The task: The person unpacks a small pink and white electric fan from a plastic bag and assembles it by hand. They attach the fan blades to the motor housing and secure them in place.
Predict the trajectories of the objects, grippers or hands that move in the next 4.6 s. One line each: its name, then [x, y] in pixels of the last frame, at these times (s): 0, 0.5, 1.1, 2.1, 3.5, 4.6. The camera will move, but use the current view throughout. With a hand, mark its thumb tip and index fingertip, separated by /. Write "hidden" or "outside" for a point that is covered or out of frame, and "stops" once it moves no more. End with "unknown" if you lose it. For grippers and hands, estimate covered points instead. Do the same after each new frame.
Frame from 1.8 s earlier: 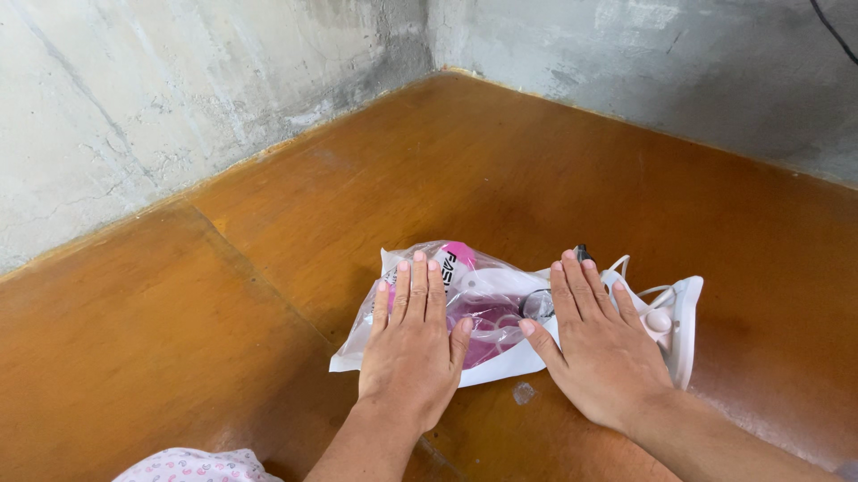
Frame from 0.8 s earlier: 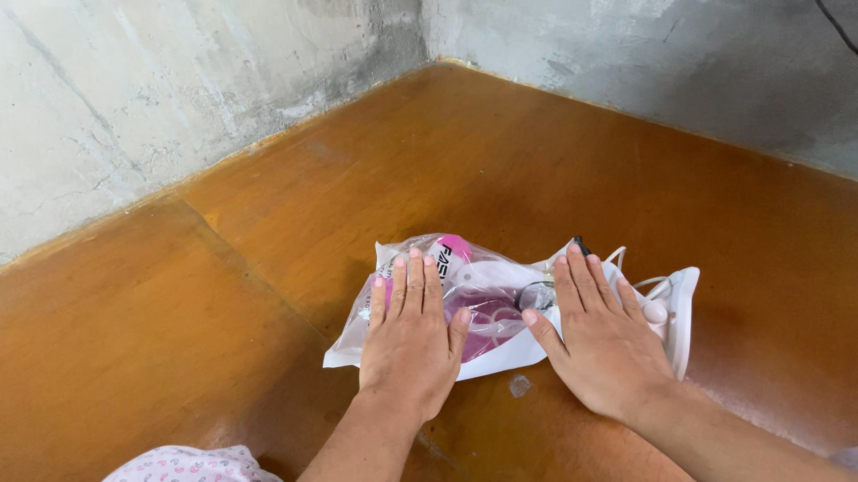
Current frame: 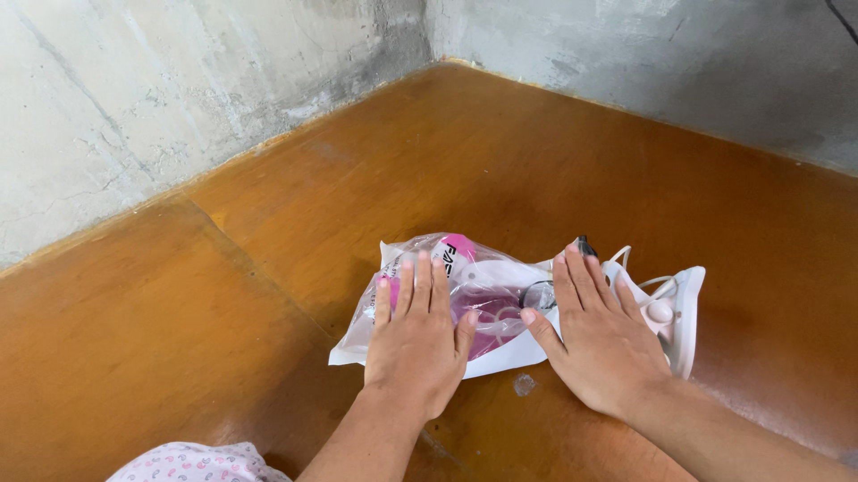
clear and white plastic zip bag: [465, 305] [464, 311] [442, 321] [414, 323] [406, 334] [387, 339]
pink and white electric fan: [536, 287] [536, 287] [560, 312] [540, 332] [546, 353] [511, 350]
left hand: [473, 311]/[436, 258] [431, 350]/[440, 297] [536, 383]/[516, 332] [468, 378]/[459, 350] [491, 364]/[481, 340] [510, 414]/[508, 373]
right hand: [528, 313]/[561, 251] [562, 345]/[582, 280] [572, 334]/[577, 302] [580, 367]/[577, 330] [562, 357]/[563, 355] [525, 379]/[510, 305]

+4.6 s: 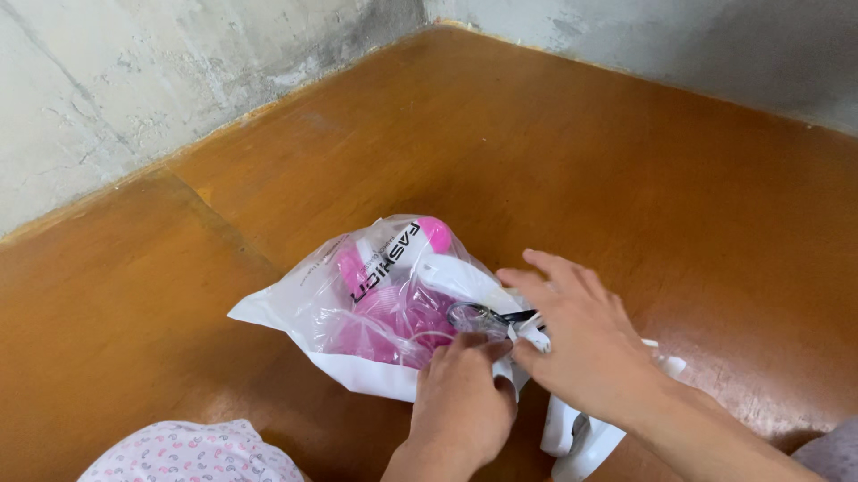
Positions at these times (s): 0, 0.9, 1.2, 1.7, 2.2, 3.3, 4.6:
clear and white plastic zip bag: [379, 305] [390, 302] [401, 282] [394, 288] [403, 290] [499, 263] [483, 246]
pink and white electric fan: [503, 315] [508, 312] [500, 279] [491, 295] [495, 311] [525, 329] [516, 335]
piece of yellowish clear tape: hidden hidden hidden [479, 314] [496, 314] [548, 253] [513, 270]
left hand: [505, 382]/[504, 342] [512, 310]/[506, 339] [510, 281]/[505, 312] [479, 315]/[480, 326] [481, 313]/[481, 332] [462, 279]/[454, 305] [487, 257]/[466, 264]
right hand: [521, 347]/[507, 272] [539, 315]/[544, 316] [522, 293]/[526, 297] [486, 326]/[491, 284] [507, 296]/[514, 309] [596, 226]/[586, 250] [544, 268]/[539, 269]

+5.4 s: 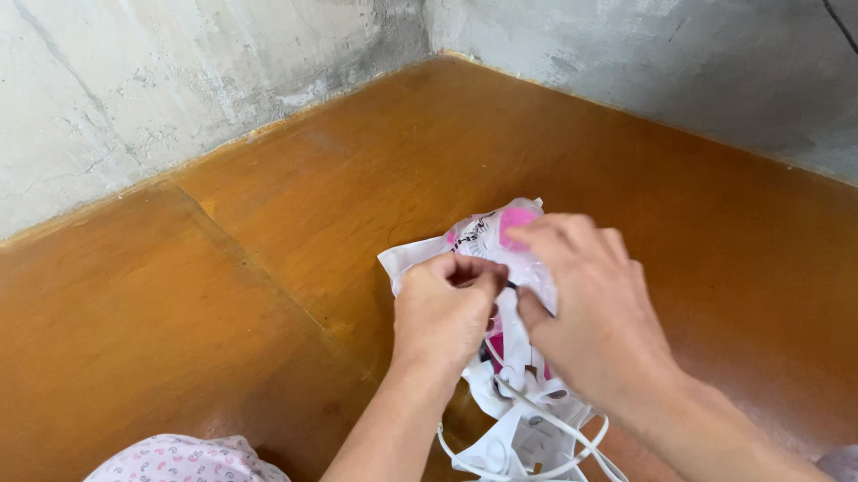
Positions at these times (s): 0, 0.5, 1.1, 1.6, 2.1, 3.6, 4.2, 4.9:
clear and white plastic zip bag: [483, 254] [519, 257] [501, 280] [496, 291] [500, 288] [537, 329] stops
pink and white electric fan: [523, 368] [543, 370] [586, 379] stops
piece of yellowish clear tape: [501, 284] [514, 288] [509, 320] [496, 350] [487, 356] [470, 247] [523, 270] [539, 245]
left hand: [501, 269]/[502, 277] [507, 286]/[506, 285] [483, 337]/[488, 340] [458, 355]/[461, 360] [435, 337]/[448, 347] [334, 185]/[396, 224] [499, 293]/[511, 310] [418, 251]/[369, 221]
right hand: [527, 300]/[512, 234] [510, 324]/[512, 318] [531, 306]/[531, 304] [540, 284]/[532, 283] [541, 274]/[534, 271] [515, 246]/[511, 281] [544, 232]/[530, 267] [548, 238]/[535, 260]

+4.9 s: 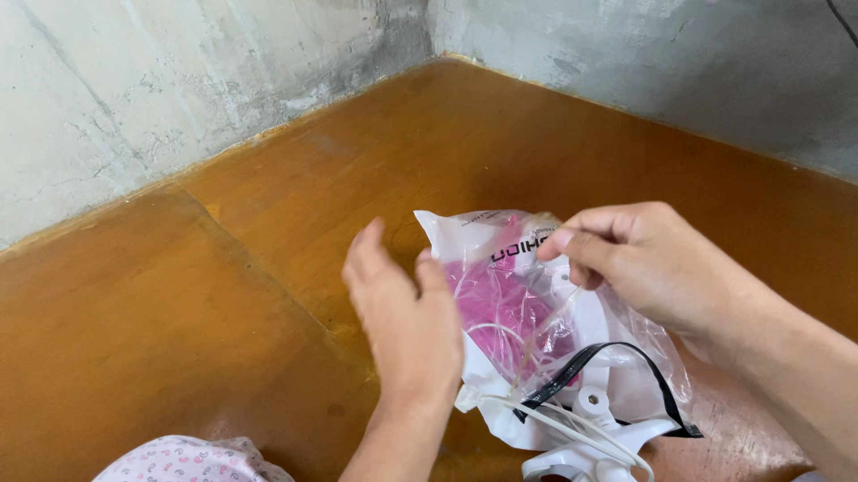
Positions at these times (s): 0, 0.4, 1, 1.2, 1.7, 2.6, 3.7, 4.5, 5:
clear and white plastic zip bag: [536, 315] [536, 315] [536, 315] [536, 315] [536, 315] [536, 315] [536, 315] [460, 291] [482, 252]
pink and white electric fan: [593, 375] [593, 375] [593, 375] [593, 375] [593, 375] [593, 375] [593, 375] [512, 355] [520, 351]
piece of yellowish clear tape: [547, 248] [580, 224] [531, 245] [525, 241] [508, 235] [542, 240] [476, 271] [406, 331] [353, 326]
left hand: [427, 254]/[377, 225] [579, 285]/[582, 291] [510, 227]/[528, 269] [499, 243]/[516, 282] [494, 178]/[486, 167] [549, 261]/[538, 256] [472, 273]/[459, 258] [401, 336]/[393, 338] [338, 330]/[344, 327]
right hand: [556, 241]/[543, 263] [578, 190]/[568, 221] [541, 244]/[544, 299] [564, 199]/[529, 248] [528, 242]/[514, 252] [546, 243]/[541, 247] [527, 278]/[506, 270] [498, 345]/[505, 290] [497, 297]/[504, 270]

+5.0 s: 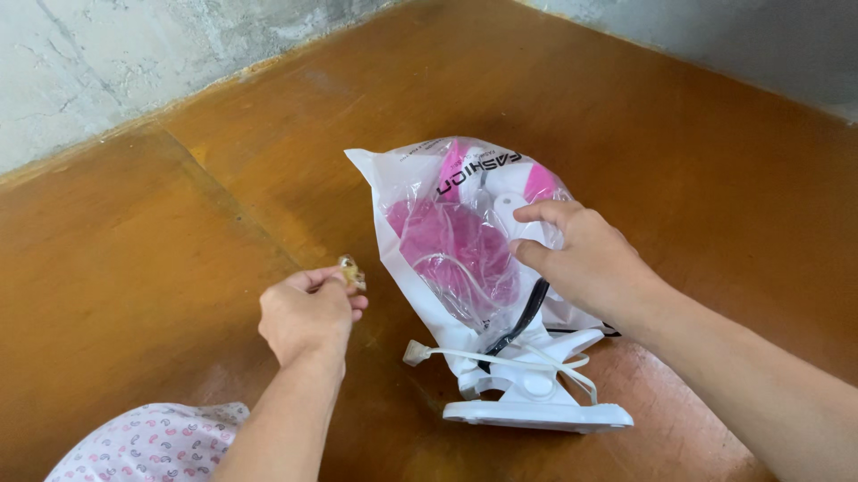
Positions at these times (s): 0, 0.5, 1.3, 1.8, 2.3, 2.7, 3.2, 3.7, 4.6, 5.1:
clear and white plastic zip bag: [476, 234] [476, 234] [476, 234] [476, 234] [476, 234] [497, 223] [495, 215] [491, 225] [392, 218] [384, 218]
pink and white electric fan: [530, 315] [530, 315] [530, 315] [530, 315] [530, 315] [530, 315] [530, 315] [560, 314] [578, 263] [578, 261]
piece of yellowish clear tape: [350, 274] [340, 249] [514, 238] [534, 227] [561, 203] [658, 205] [677, 138] stops
left hand: [333, 278]/[341, 275] [337, 261]/[335, 252] [485, 224]/[509, 242] [521, 233]/[510, 239] [525, 234]/[500, 213] [540, 348]/[490, 296] [478, 203]/[470, 215] [411, 263]/[430, 248] [478, 260]/[391, 245] [492, 289]/[479, 196]
right hand: [512, 248]/[520, 219] [523, 263]/[518, 246] [507, 259]/[505, 227] [540, 211]/[534, 243] [578, 208]/[575, 221] [674, 218]/[671, 232] [570, 283]/[562, 286] [517, 407]/[519, 337] [637, 202]/[568, 237] [661, 212]/[596, 237]

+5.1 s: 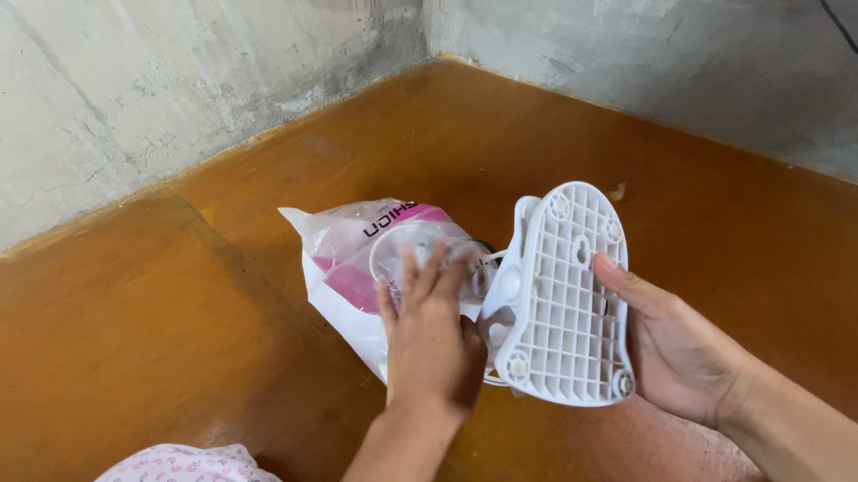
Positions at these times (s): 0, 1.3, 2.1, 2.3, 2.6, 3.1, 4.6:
clear and white plastic zip bag: [373, 268] [383, 270] [393, 272] [386, 271] [366, 276] [360, 267] [363, 274]
pink and white electric fan: [516, 295] [471, 343] [538, 342] [566, 329] [580, 322] [572, 317] [542, 318]
left hand: [468, 326]/[452, 245] [420, 343]/[405, 258] [422, 337]/[403, 266] [409, 314]/[390, 255] [361, 292]/[329, 236] [390, 254]/[324, 239] [306, 223]/[321, 209]
right hand: [600, 253]/[557, 276] [466, 396]/[506, 331] [556, 372]/[551, 342] [586, 367]/[577, 343] [601, 356]/[586, 329] [593, 362]/[565, 331] [585, 371]/[550, 348]

